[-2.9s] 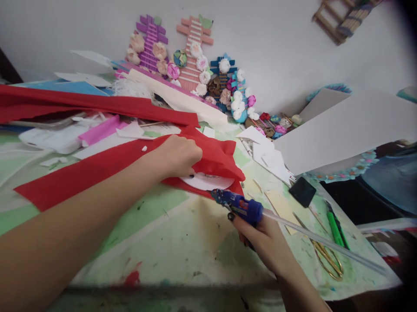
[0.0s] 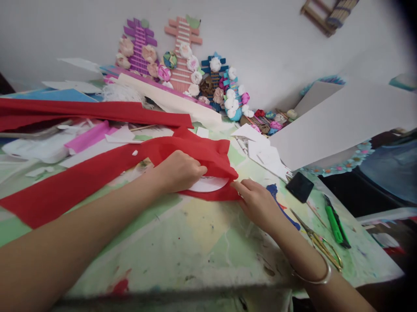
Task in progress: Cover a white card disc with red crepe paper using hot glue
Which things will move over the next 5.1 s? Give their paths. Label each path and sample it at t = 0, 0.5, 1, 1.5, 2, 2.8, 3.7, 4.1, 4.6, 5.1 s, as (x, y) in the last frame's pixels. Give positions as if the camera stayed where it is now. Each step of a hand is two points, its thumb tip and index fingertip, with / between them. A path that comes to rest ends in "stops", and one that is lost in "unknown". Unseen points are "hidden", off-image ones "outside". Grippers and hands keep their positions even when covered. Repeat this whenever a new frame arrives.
red crepe paper sheet: (203, 154) (199, 155) (198, 154) (196, 153) (193, 154) (193, 155) (195, 155) stops
left hand: (196, 170)/(190, 176) (207, 176)/(194, 179) (206, 179)/(194, 184) (210, 182)/(201, 187) (210, 187)/(207, 193) (205, 187)/(205, 192) (215, 188)/(210, 192) (212, 188)/(204, 193) (225, 198)/(226, 197) (226, 212)/(225, 187)
right hand: (243, 195)/(232, 192) (230, 182)/(225, 182) (226, 180)/(222, 181) (222, 179)/(220, 182) (224, 177)/(220, 178) (228, 192)/(217, 190) (231, 192)/(215, 189) (232, 191)/(217, 189) (230, 171)/(237, 158) (232, 172)/(240, 156)

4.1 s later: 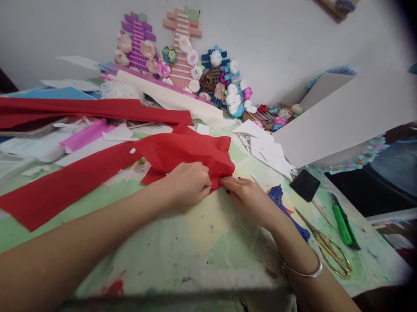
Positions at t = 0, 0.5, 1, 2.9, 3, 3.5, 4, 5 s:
red crepe paper sheet: (194, 152) (194, 154) (195, 154) (193, 167) (193, 165) (191, 161) (192, 163) (222, 164)
left hand: (212, 186)/(203, 192) (225, 197)/(226, 196) (226, 211)/(226, 185) unknown
right hand: (232, 190)/(217, 187) (230, 169)/(238, 155) (232, 170)/(241, 153) (227, 199)/(220, 197) (228, 196)/(220, 195) (237, 182)/(229, 177) (238, 176)/(232, 170) (236, 175)/(228, 176)

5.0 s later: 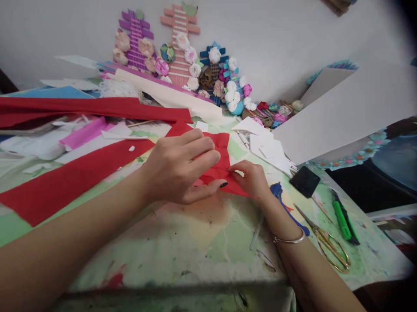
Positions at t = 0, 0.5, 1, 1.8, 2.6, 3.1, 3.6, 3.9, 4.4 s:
red crepe paper sheet: (220, 160) (211, 157) (204, 154) (202, 154) (201, 153) stops
left hand: (221, 181)/(214, 166) (196, 151)/(198, 153) (195, 182)/(189, 187) (193, 186)/(187, 184) (196, 188)/(189, 182) (200, 188)/(194, 182) (201, 184)/(196, 181) (198, 180)/(193, 182) (198, 179)/(193, 181)
right hand: (234, 172)/(227, 172) (256, 173)/(250, 171) (225, 197)/(219, 197) (217, 186)/(213, 187) (218, 185)/(215, 187) (214, 186)/(212, 189) (214, 185)/(212, 188) (216, 183)/(213, 185) (220, 188)/(215, 181)

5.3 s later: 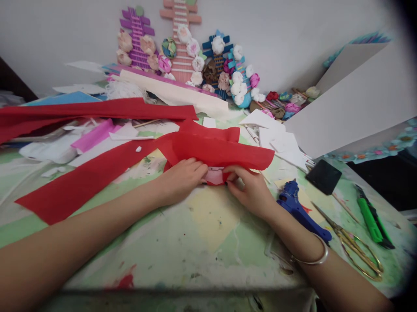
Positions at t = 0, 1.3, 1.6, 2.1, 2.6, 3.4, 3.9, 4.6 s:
blue hot glue gun: (291, 202) (299, 211) (344, 222) (262, 201) (234, 186) (257, 192) (267, 194) (276, 222)
left hand: (204, 180)/(199, 182) (190, 177)/(188, 182) (192, 174)/(187, 180) (191, 177)/(189, 180) (189, 177)/(190, 182) (189, 176)/(189, 181) (192, 179)/(190, 179) (195, 177)/(191, 180)
right hand: (232, 182)/(223, 175) (321, 231)/(317, 223) (336, 245)/(339, 225) (252, 216)/(250, 213) (229, 202)/(235, 206) (249, 209)/(259, 216) (258, 210)/(266, 218) (287, 227)/(285, 217)

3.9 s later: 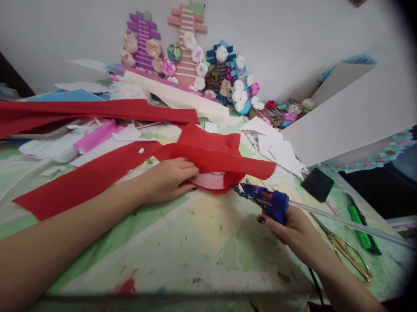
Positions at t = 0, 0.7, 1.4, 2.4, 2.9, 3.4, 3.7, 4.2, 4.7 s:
blue hot glue gun: (268, 200) (276, 227) (294, 210) stops
right hand: (258, 215)/(265, 223) (284, 233)/(283, 223) (255, 208)/(253, 207) (229, 188)/(229, 190) (230, 184)/(228, 186) (230, 190)/(221, 191) (222, 204)/(208, 197) (223, 203)/(209, 194) (226, 198)/(208, 188)

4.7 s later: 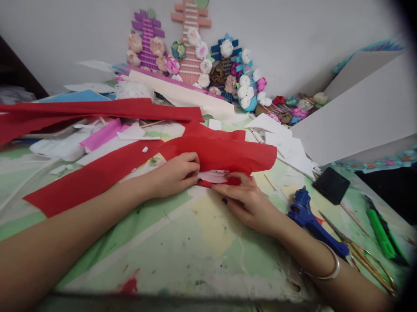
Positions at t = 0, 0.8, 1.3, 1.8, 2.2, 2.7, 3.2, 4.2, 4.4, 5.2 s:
red crepe paper sheet: (215, 152) (215, 151) (214, 151) (215, 152) (210, 154) (212, 152) (212, 158) (211, 182) (213, 185) (216, 186)
left hand: (200, 176)/(194, 180) (200, 171)/(194, 176) (202, 170)/(196, 174) (182, 169)/(181, 171) (175, 170)/(181, 136) (163, 146)/(172, 146) unknown
right hand: (231, 198)/(212, 188) (224, 200)/(209, 187) (212, 202)/(206, 183) (218, 200)/(210, 184) (255, 175)/(265, 152) (262, 175)/(260, 172) (267, 182)/(262, 179) (256, 239)/(256, 248) (253, 212)/(245, 213) (264, 183)/(249, 176)

